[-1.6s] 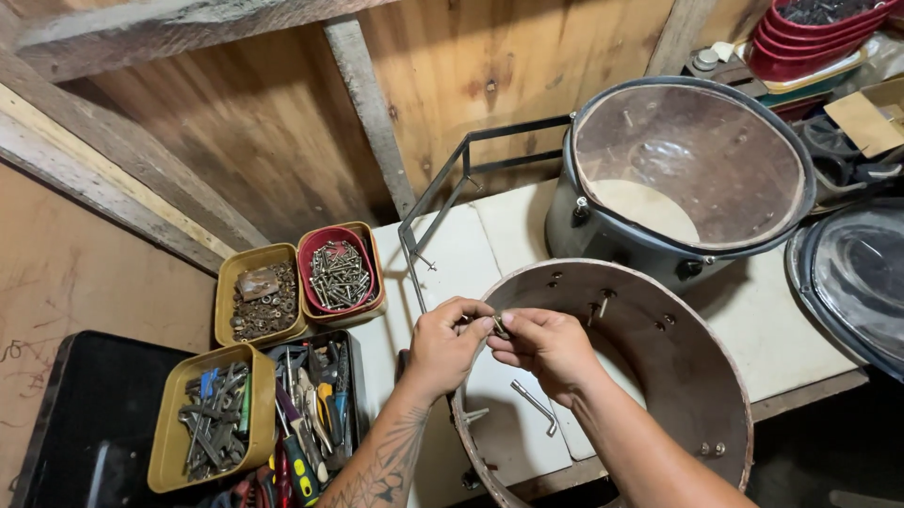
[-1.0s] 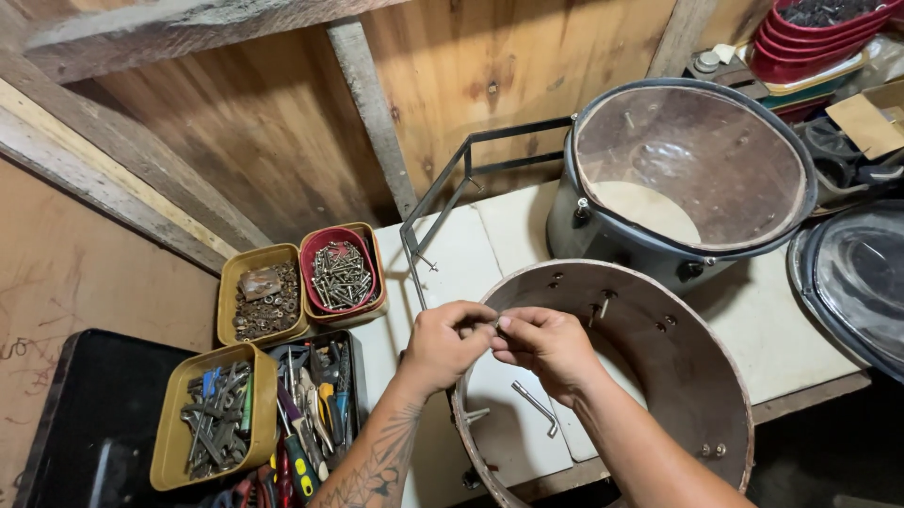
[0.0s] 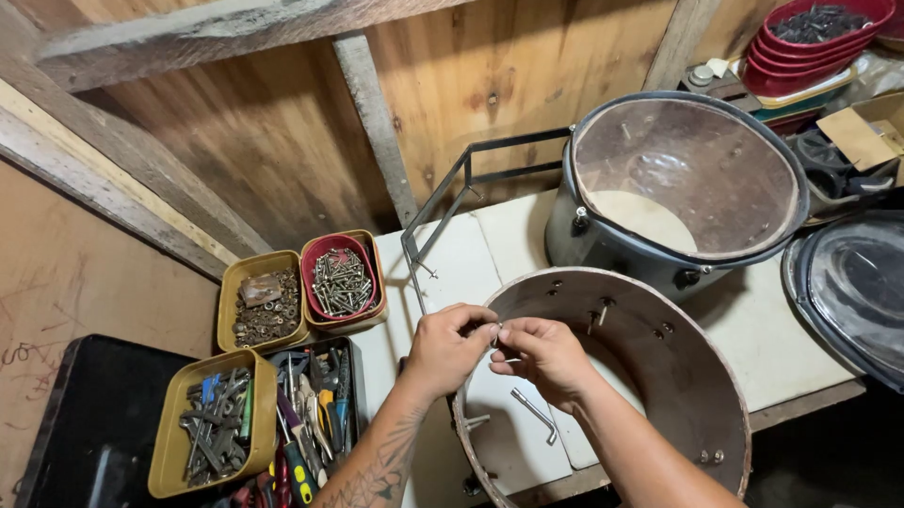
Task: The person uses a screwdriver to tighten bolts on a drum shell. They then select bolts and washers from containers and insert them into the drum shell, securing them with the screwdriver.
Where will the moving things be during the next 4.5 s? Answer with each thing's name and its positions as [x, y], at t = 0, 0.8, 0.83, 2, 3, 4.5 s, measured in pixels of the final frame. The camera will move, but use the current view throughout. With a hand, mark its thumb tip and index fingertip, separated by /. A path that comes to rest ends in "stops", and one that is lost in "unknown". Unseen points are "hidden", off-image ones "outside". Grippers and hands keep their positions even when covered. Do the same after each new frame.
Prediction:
silver bolt: [497, 334] [493, 340] [491, 339] [495, 351] [486, 357] [490, 357]
left hand: [492, 328]/[497, 317] [481, 334]/[490, 327] [470, 327]/[479, 318] [483, 353]/[490, 340] [473, 359]/[482, 356] [473, 360]/[483, 353]
right hand: [499, 334]/[495, 335] [494, 336]/[491, 344] [498, 338]/[493, 339] [503, 344]/[488, 329] [496, 359]/[484, 342] [497, 353]/[484, 342]

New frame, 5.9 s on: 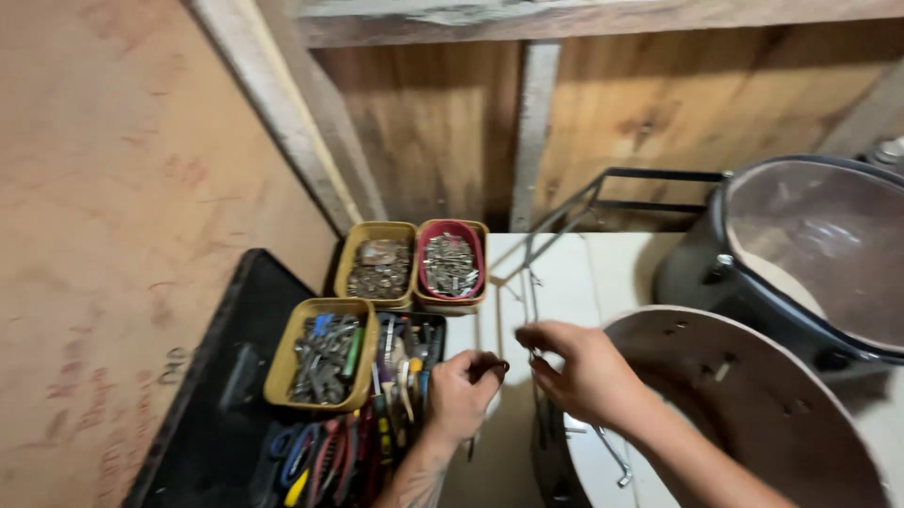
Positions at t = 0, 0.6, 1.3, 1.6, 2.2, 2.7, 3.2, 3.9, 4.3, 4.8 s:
silver bolt: [534, 356] [584, 392] [648, 438] [678, 462] [631, 452] [601, 444] [629, 423] hidden hidden hidden
dark metal washer: [503, 365] [447, 402] [660, 443] [679, 470] [665, 483] [621, 462] hidden hidden hidden hidden
left hand: [502, 367]/[501, 362] [444, 408]/[445, 406] [659, 455]/[662, 443] [687, 491]/[663, 452] [672, 489]/[660, 483] [622, 476]/[616, 468] [490, 378]/[488, 369] [371, 287]/[399, 263] [377, 270]/[378, 267] [383, 268]/[390, 267]
right hand: [540, 362]/[520, 336] [465, 313]/[459, 311] [642, 417]/[631, 412] [676, 443]/[670, 463] [648, 457]/[622, 434] [616, 459]/[595, 431] [635, 429]/[626, 421] [684, 373]/[689, 360] stops

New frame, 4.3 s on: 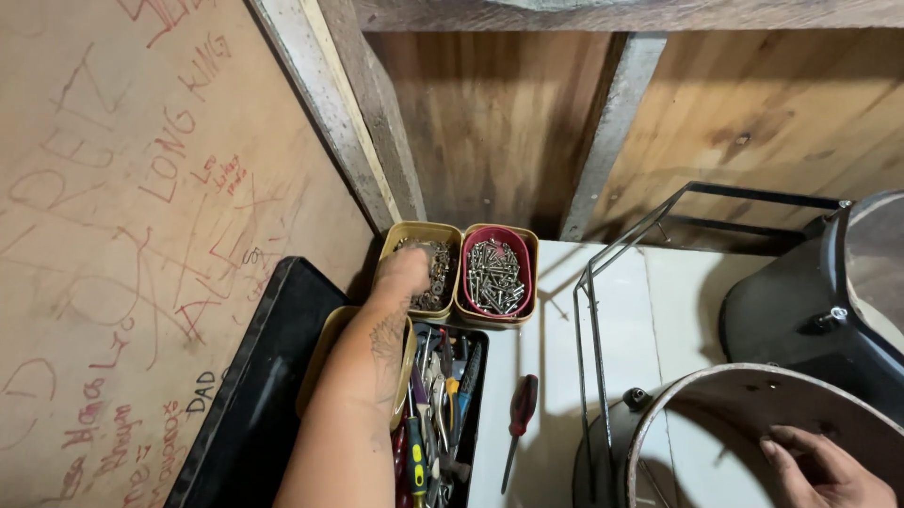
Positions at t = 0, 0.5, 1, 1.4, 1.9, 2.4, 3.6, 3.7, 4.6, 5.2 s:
silver bolt: hidden hidden [760, 433] [759, 432] [732, 427] [750, 477] outside outside outside outside
small metal washer: hidden hidden hidden hidden hidden [753, 470] outside outside outside outside
left hand: [418, 279]/[419, 274] [424, 278]/[432, 276] [430, 273]/[431, 270] [436, 264]/[429, 254] [498, 264]/[501, 264] [746, 478]/[748, 461] outside outside outside outside
right hand: [771, 437]/[775, 427] [767, 438]/[771, 423] [761, 437]/[766, 422] [763, 439]/[767, 424] [741, 439]/[731, 426] [768, 495]/[752, 470] outside outside outside outside

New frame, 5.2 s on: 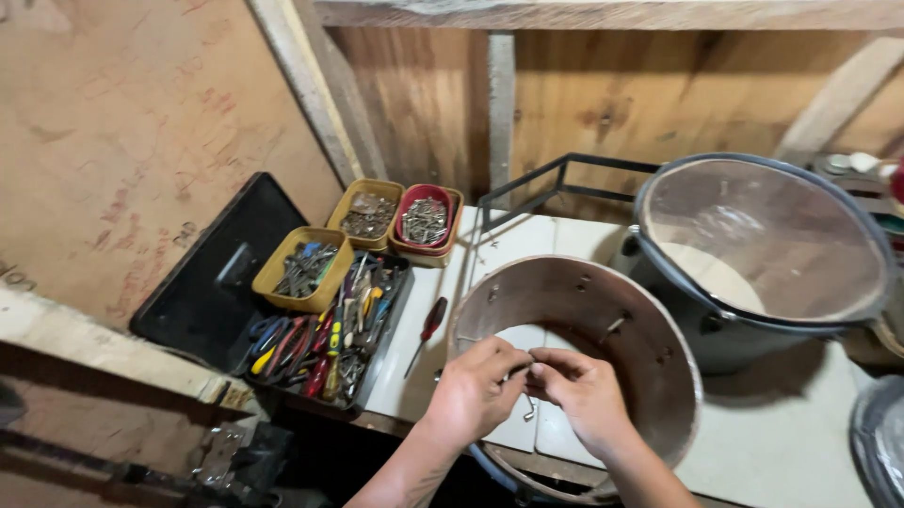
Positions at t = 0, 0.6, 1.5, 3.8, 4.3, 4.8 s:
silver bolt: [525, 368] [496, 325] [565, 315] hidden hidden [596, 349]
small metal washer: [511, 342] [498, 327] [565, 319] hidden hidden [597, 352]
left hand: [525, 368]/[531, 359] [458, 302]/[464, 301] [362, 201]/[361, 200] [362, 205]/[365, 215] [361, 206]/[365, 215] [360, 208]/[368, 202]
right hand: [534, 369]/[529, 356] [505, 324]/[503, 319] [569, 315]/[574, 312] unknown

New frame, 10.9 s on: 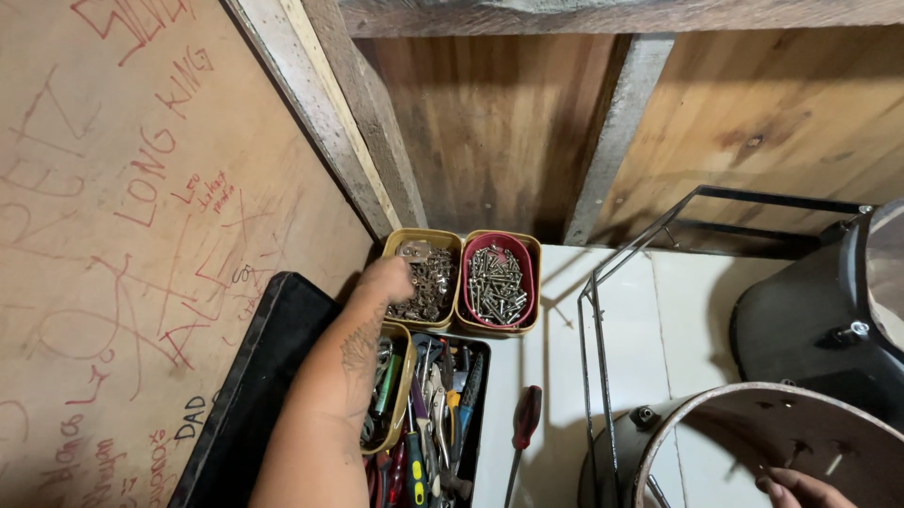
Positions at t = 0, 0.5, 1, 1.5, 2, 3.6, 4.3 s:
silver bolt: hidden [760, 475] [763, 476] [759, 468] outside hidden hidden
small metal washer: hidden [760, 482] [763, 483] [760, 474] outside hidden hidden
rusty metal washer: hidden hidden hidden [441, 262] [648, 413] hidden hidden
left hand: [404, 295]/[408, 293] [413, 287]/[413, 279] [411, 302]/[411, 295] [446, 270]/[444, 264] [641, 426]/[646, 399] [400, 281]/[400, 281] [413, 284]/[413, 279]

